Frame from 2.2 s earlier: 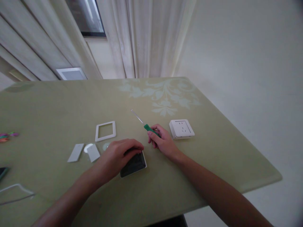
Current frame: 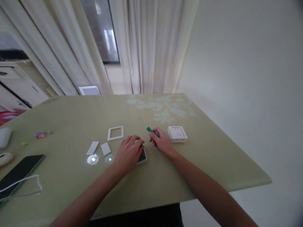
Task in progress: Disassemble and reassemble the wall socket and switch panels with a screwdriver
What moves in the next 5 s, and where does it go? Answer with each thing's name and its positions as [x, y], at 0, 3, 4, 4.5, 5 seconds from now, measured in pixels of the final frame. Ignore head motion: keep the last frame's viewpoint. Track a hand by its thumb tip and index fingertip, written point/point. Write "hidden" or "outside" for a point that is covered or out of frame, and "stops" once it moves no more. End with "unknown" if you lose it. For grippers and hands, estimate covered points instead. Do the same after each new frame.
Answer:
green-handled screwdriver: [149, 129] [125, 132] [130, 134] [129, 131] [128, 132]
square switch box with dark inner plate: [138, 155] [131, 158] stops
left hand: [142, 146]/[144, 145] [136, 149]/[140, 147] stops
right hand: [149, 132]/[151, 134] [130, 134]/[126, 130] [129, 138]/[129, 128] [132, 136]/[127, 124] [132, 137]/[126, 128]

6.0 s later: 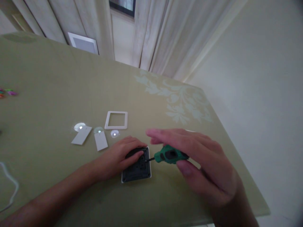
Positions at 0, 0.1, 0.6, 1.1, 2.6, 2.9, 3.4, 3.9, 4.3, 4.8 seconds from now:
green-handled screwdriver: [160, 156] [160, 160] [159, 168] [167, 167] [157, 158] [165, 154] [156, 130] [170, 137] [175, 137] [167, 136]
square switch box with dark inner plate: [136, 165] [136, 165] [136, 166] [136, 167] [138, 171] [138, 171] [140, 175] [140, 176] [142, 173] [142, 173]
white rectangular switch rocker: [101, 141] [101, 141] [101, 141] [101, 141] [101, 141] [101, 141] [101, 141] [101, 141] [101, 141] [109, 188]
left hand: [144, 153]/[148, 149] [144, 152]/[148, 150] [144, 152]/[147, 152] [144, 151]/[147, 150] [146, 153]/[144, 150] [146, 153]/[145, 149] [146, 155]/[143, 152] [146, 155]/[143, 152] [138, 143]/[135, 141] [109, 164]/[108, 147]
right hand: [174, 171]/[155, 142] [168, 165]/[160, 148] [154, 185]/[162, 164] [163, 152]/[159, 144] [152, 160]/[154, 133] [166, 146]/[175, 127] [169, 122]/[165, 122] [162, 131]/[162, 131] [183, 124]/[168, 131] [175, 121]/[165, 122]

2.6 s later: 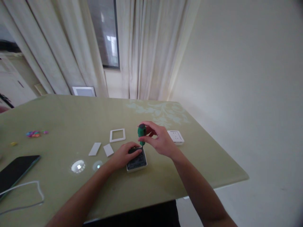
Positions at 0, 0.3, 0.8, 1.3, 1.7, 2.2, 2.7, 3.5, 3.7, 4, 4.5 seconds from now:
green-handled screwdriver: [142, 137] [148, 138] [145, 133] [154, 135] [157, 134] [154, 136] [158, 130] [154, 130] [158, 136] [150, 144] [154, 141]
white rectangular switch rocker: [108, 150] [108, 150] [108, 150] [108, 150] [108, 150] [113, 159] [141, 158] stops
left hand: [141, 150]/[141, 151] [141, 150]/[141, 150] [141, 151]/[140, 153] [141, 151]/[140, 153] [134, 144]/[133, 146] [116, 164]/[114, 154] [140, 164]/[142, 155] stops
right hand: [138, 137]/[138, 126] [146, 132]/[150, 123] [151, 125]/[150, 127] [146, 130]/[150, 133] [158, 123]/[153, 132] [156, 125]/[150, 127] [153, 127]/[151, 127] [153, 123]/[153, 134] [150, 127]/[149, 133] [143, 134]/[142, 135] [151, 127]/[149, 133]

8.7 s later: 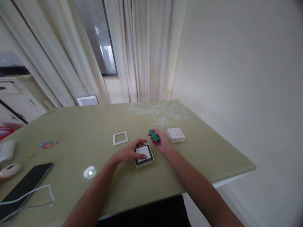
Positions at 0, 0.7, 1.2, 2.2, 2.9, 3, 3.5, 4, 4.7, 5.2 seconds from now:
green-handled screwdriver: hidden [151, 131] [151, 131] [150, 130] [145, 136] [144, 136] [148, 131] [145, 133] [145, 137] [176, 115]
white square switch frame: [120, 138] [125, 140] [144, 156] stops
left hand: [145, 157]/[147, 144] [132, 142]/[127, 134] [148, 163]/[148, 147] [141, 144]/[144, 145] [142, 144]/[144, 144] [142, 145]/[144, 144] [141, 143]/[143, 145] [143, 144]/[144, 145] stops

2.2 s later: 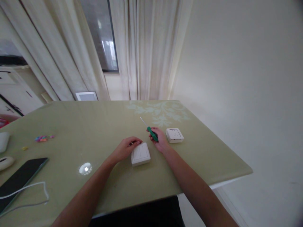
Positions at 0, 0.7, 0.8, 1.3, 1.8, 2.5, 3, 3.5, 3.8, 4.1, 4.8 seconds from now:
green-handled screwdriver: [149, 129] [144, 135] [143, 135] [147, 129] [144, 131] [143, 136] [176, 115] [152, 130] [154, 125] [153, 128] [165, 130]
left hand: [139, 142]/[142, 143] [140, 143]/[142, 143] [141, 144]/[142, 143] [140, 142]/[142, 144] [141, 143]/[142, 144] [143, 146]/[144, 146] [141, 145]/[144, 144] [143, 147]/[146, 144] [144, 148]/[146, 144] stops
right hand: [151, 128]/[150, 128] [144, 136]/[144, 134] [144, 137]/[143, 134] [148, 132]/[148, 130] [145, 134]/[145, 132] [145, 138]/[145, 136] [176, 115]/[168, 116] [148, 134]/[149, 128] [153, 126]/[153, 121] [153, 126]/[153, 123] [158, 123]/[148, 124]

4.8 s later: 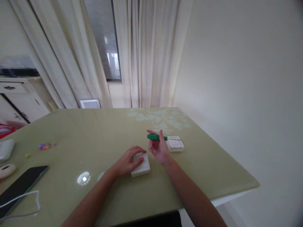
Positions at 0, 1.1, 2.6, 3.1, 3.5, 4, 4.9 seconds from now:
green-handled screwdriver: [165, 138] [168, 135] [181, 134] [184, 132] [193, 130] [196, 128] [171, 132]
square switch box with dark inner plate: [140, 164] [140, 164] [161, 145] [162, 146] [160, 146] [160, 145] [103, 156]
white square switch frame: [140, 163] [140, 163] [161, 143] [162, 144] [160, 145] [160, 144] [102, 155]
white wall socket box: [175, 144] [175, 144] [174, 143] [177, 143] [177, 144] [176, 143] [120, 144]
left hand: [144, 158]/[147, 154] [143, 156]/[147, 153] [163, 151]/[163, 137] [172, 151]/[168, 135] [176, 151]/[171, 139] [178, 151]/[170, 140] [121, 149]/[118, 139]
right hand: [157, 131]/[148, 132] [157, 133]/[156, 132] [177, 137]/[180, 136] [180, 131]/[181, 134] [191, 127]/[187, 129] [191, 123]/[188, 130] [164, 129]/[164, 138]

